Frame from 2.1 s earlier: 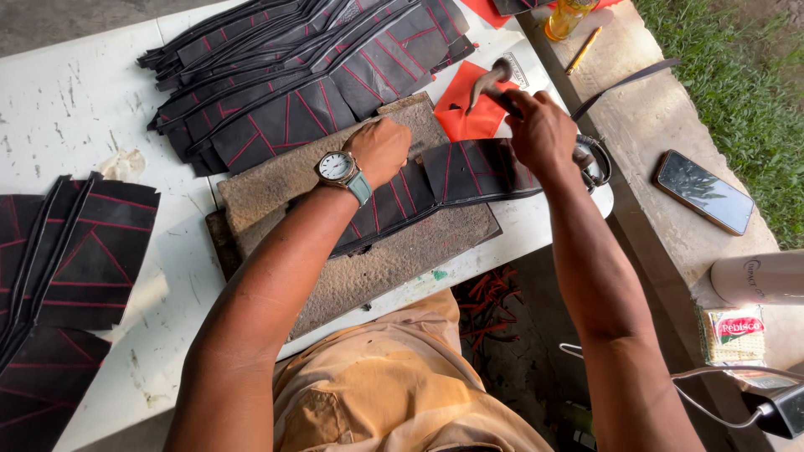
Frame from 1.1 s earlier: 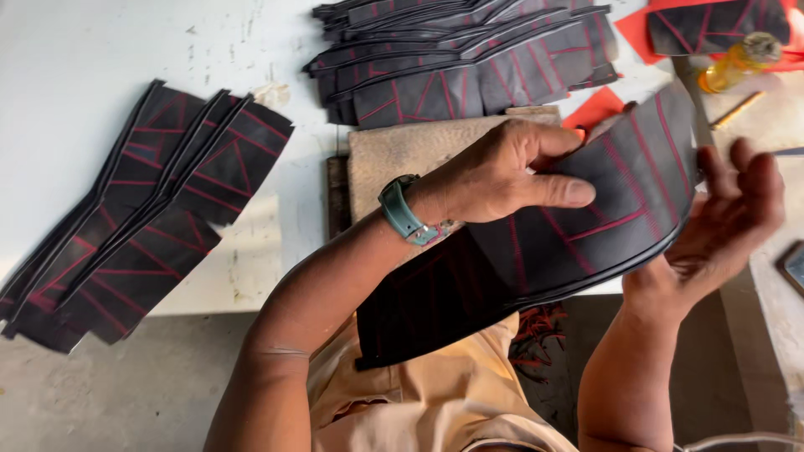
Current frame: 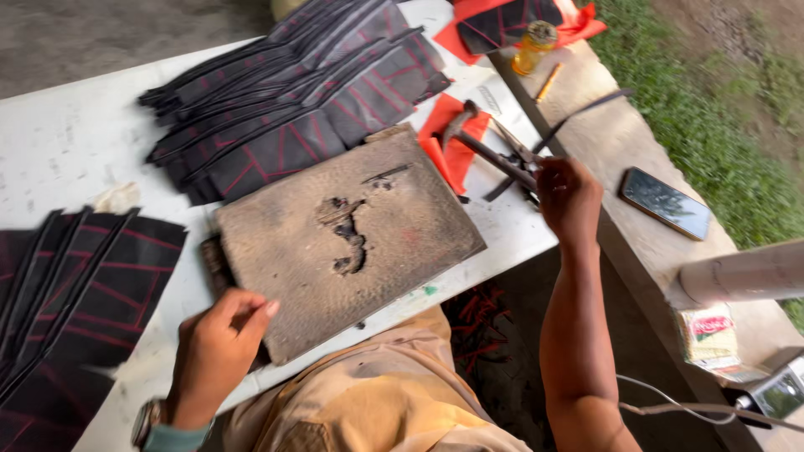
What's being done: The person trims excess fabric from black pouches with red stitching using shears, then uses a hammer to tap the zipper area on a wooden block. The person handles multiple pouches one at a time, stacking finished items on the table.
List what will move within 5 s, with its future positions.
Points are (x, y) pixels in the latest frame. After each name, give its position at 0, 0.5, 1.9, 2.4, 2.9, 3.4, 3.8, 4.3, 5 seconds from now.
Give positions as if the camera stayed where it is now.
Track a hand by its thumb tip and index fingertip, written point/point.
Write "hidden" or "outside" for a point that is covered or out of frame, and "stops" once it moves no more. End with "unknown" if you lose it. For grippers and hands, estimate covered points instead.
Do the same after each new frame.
black pouch panel with red stitching and orange lining: (324, 128) (324, 120) (480, 208) (314, 129) (337, 134) (342, 141) (341, 135) (345, 149) (352, 159)
large metal shears with wrapped handles: (525, 157) (533, 165) (436, 118) (417, 119) (404, 137) (403, 140) (402, 140) (398, 152) (399, 161)
left hand: (273, 308)/(259, 307) (342, 131)/(325, 102) (374, 202)/(361, 195) (307, 187)/(302, 180) (321, 187)/(301, 139) (324, 177)/(280, 121) (326, 182)/(291, 123) (339, 192)/(319, 148) (349, 202)/(324, 147)
right hand: (534, 170)/(538, 165) (555, 195)/(562, 177) (407, 158)/(382, 160) (397, 171)/(380, 160) (367, 190)/(386, 157) (370, 181)/(372, 136) (366, 179)/(376, 151) (367, 188)/(370, 151) (369, 205)/(377, 151)

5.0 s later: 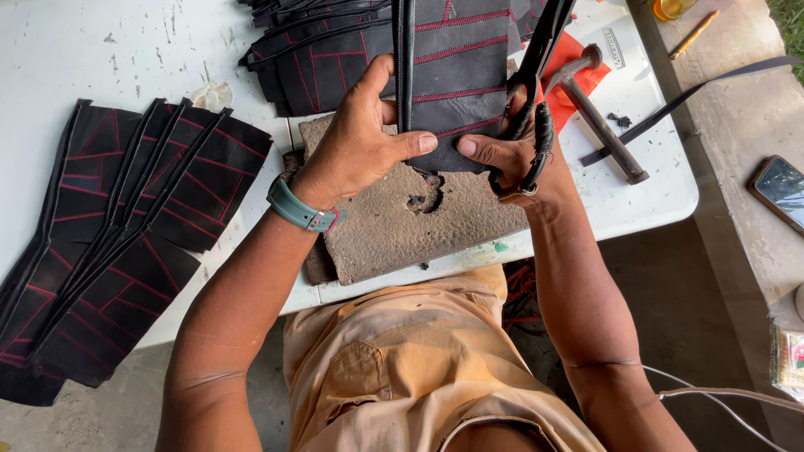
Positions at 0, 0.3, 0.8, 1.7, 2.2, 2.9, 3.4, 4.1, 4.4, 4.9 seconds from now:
black pouch panel with red stitching and orange lining: (455, 85) (461, 81) (472, 75) (432, 200) (454, 200) (455, 209) (462, 224) (445, 59) (440, 84) (437, 98)
large metal shears with wrapped handles: (528, 90) (530, 93) (526, 123) (544, 190) (561, 200) (574, 184) (602, 173) (481, 219) (476, 223) (480, 216)
left hand: (437, 136)/(422, 69) (438, 142)/(432, 76) (434, 38)/(424, 68) (493, 152)/(514, 116) (518, 158)/(546, 122) (489, 165)/(506, 124) (473, 235)/(466, 163) (452, 127)/(465, 90) (436, 136)/(446, 93) (440, 136)/(445, 90)
right hand: (460, 143)/(479, 83) (458, 146)/(480, 83) (457, 156)/(468, 133) (518, 227)/(518, 164) (546, 217)/(537, 200) (515, 200)/(533, 194) (521, 201)/(542, 200) (452, 242)/(450, 215) (452, 255)/(448, 228) (452, 249)/(445, 179)

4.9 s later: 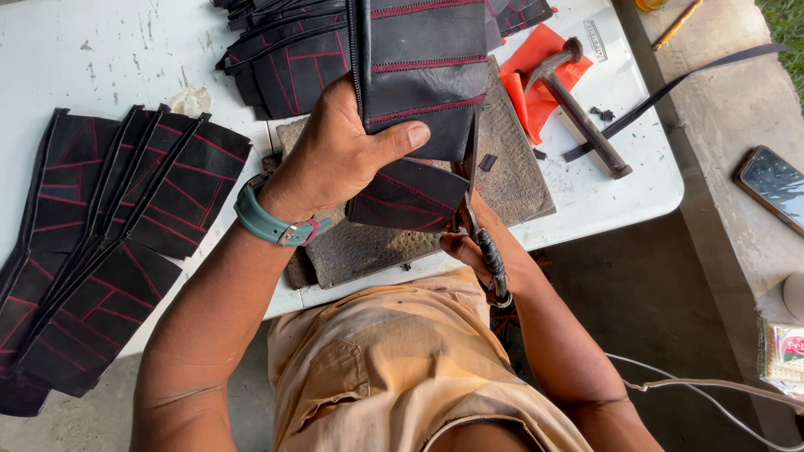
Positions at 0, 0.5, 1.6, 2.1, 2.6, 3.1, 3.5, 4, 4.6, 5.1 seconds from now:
black pouch panel with red stitching and orange lining: (418, 94) (419, 94) (470, 109) (470, 110) (481, 99) (420, 72) (420, 101) (418, 97) (413, 98) (358, 99)
large metal shears with wrapped handles: (470, 211) (473, 207) (472, 226) (470, 224) (475, 222) (484, 220) (485, 213) (479, 211) (471, 220) (480, 194)
left hand: (423, 132)/(426, 86) (423, 132)/(425, 98) (435, 154)/(413, 116) (428, 154)/(416, 120) (434, 148)/(399, 114) (421, 109)/(431, 58) (424, 157)/(432, 120) (421, 153)/(427, 114) (421, 165)/(424, 123) (415, 157)/(393, 106)
right hand: (443, 244)/(434, 175) (444, 233)/(448, 223) (486, 276)/(448, 223) (484, 276)/(469, 252) (487, 268)/(489, 254) (478, 258)/(454, 211) (475, 256)/(460, 182) (475, 261)/(464, 183) (461, 260)/(446, 205) (463, 244)/(446, 198)

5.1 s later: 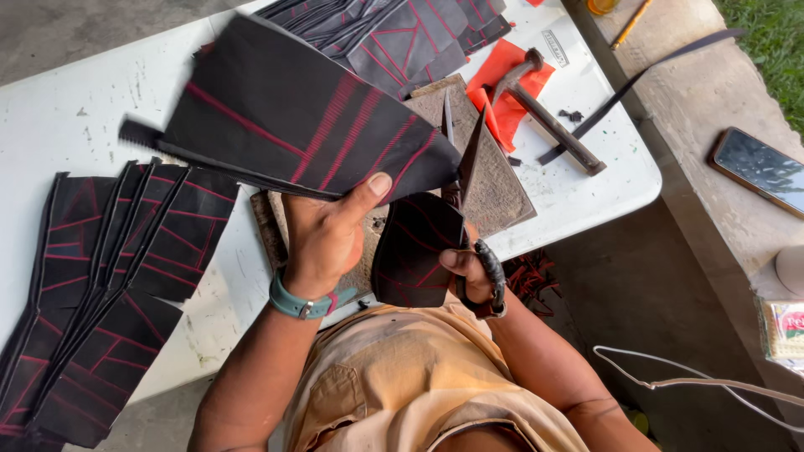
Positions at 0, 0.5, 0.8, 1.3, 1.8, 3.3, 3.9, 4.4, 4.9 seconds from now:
black pouch panel with red stitching and orange lining: (333, 132) (352, 182) (359, 190) (292, 181) (312, 190) (324, 181) (325, 179) (337, 182) (336, 178)
large metal shears with wrapped handles: (461, 207) (459, 211) (470, 200) (484, 226) (461, 243) (463, 252) (467, 243) (461, 233) (460, 225)
left hand: (383, 179)/(359, 136) (397, 221)/(380, 182) (401, 223)/(381, 187) (249, 180)/(260, 133) (305, 164)/(338, 131) (334, 158)/(367, 119) (332, 154)/(361, 105) (324, 160)/(344, 117) (325, 157)/(344, 119)
right hand: (448, 256)/(430, 213) (437, 251)/(416, 216) (442, 227)/(419, 222) (484, 261)/(481, 258) (470, 287)/(458, 262) (468, 286)/(480, 263) (478, 286)/(465, 264) (454, 270)/(438, 240) (453, 260)/(447, 240)

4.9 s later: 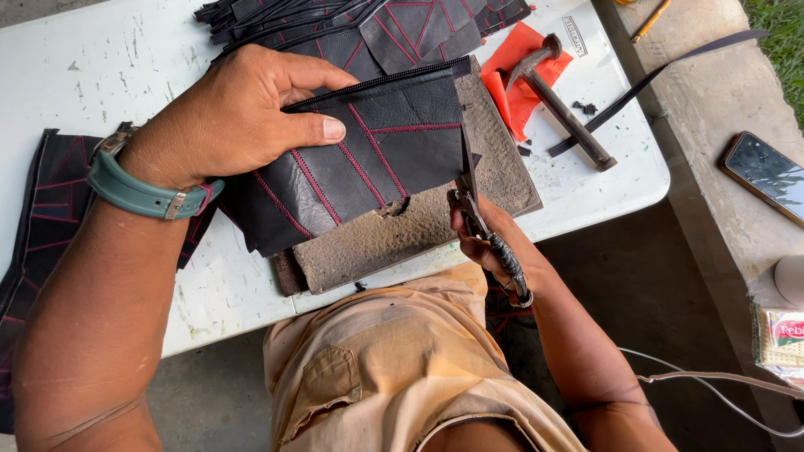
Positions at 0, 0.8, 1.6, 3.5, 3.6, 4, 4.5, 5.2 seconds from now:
black pouch panel with red stitching and orange lining: (352, 157) (382, 163) (422, 193) (428, 36) (482, 12) (436, 85) (456, 119) (436, 128)
large metal shears with wrapped handles: (475, 213) (490, 209) (496, 199) (510, 147) (569, 138) stops
left hand: (341, 133)/(363, 92) (362, 155)/(375, 118) (396, 190)/(405, 169) outside outside (420, 92)/(416, 46) (417, 180)/(418, 99) (391, 186)/(391, 143)
right hand: (466, 250)/(461, 228) (475, 242)/(467, 227) (493, 231)/(461, 189) (513, 133)/(541, 120) (553, 120)/(471, 147) (450, 141)/(441, 105) (470, 93)/(463, 74) (489, 117)/(470, 104)

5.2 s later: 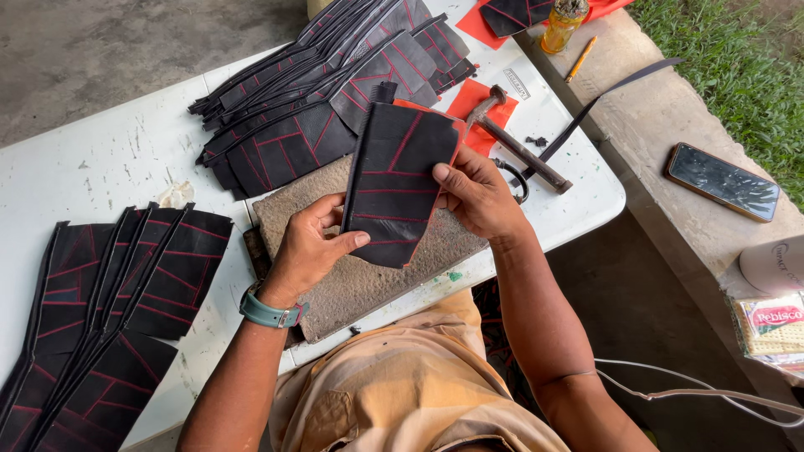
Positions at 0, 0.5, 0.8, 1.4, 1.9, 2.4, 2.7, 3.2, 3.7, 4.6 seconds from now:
black pouch panel with red stitching and orange lining: (400, 182) (401, 183) (395, 183) (390, 159) (375, 163) (343, 237) (358, 236) (342, 224) (345, 260) (339, 274)
left hand: (367, 236)/(364, 199) (360, 229)/(369, 210) (354, 229)/(356, 210) (332, 179)/(331, 162) (316, 176)/(319, 153) (346, 215)/(335, 187) (366, 251)/(343, 202) (326, 213)/(297, 190) (323, 233)/(313, 216) (329, 239)/(326, 241)
right hand: (442, 167)/(425, 158) (440, 169)/(422, 161) (434, 176)/(417, 163) (429, 169)/(416, 143) (441, 156)/(418, 144) (374, 245)/(371, 239) (483, 200)/(491, 176) (394, 229)/(393, 207) (374, 229)/(365, 219) (365, 255)/(359, 249)

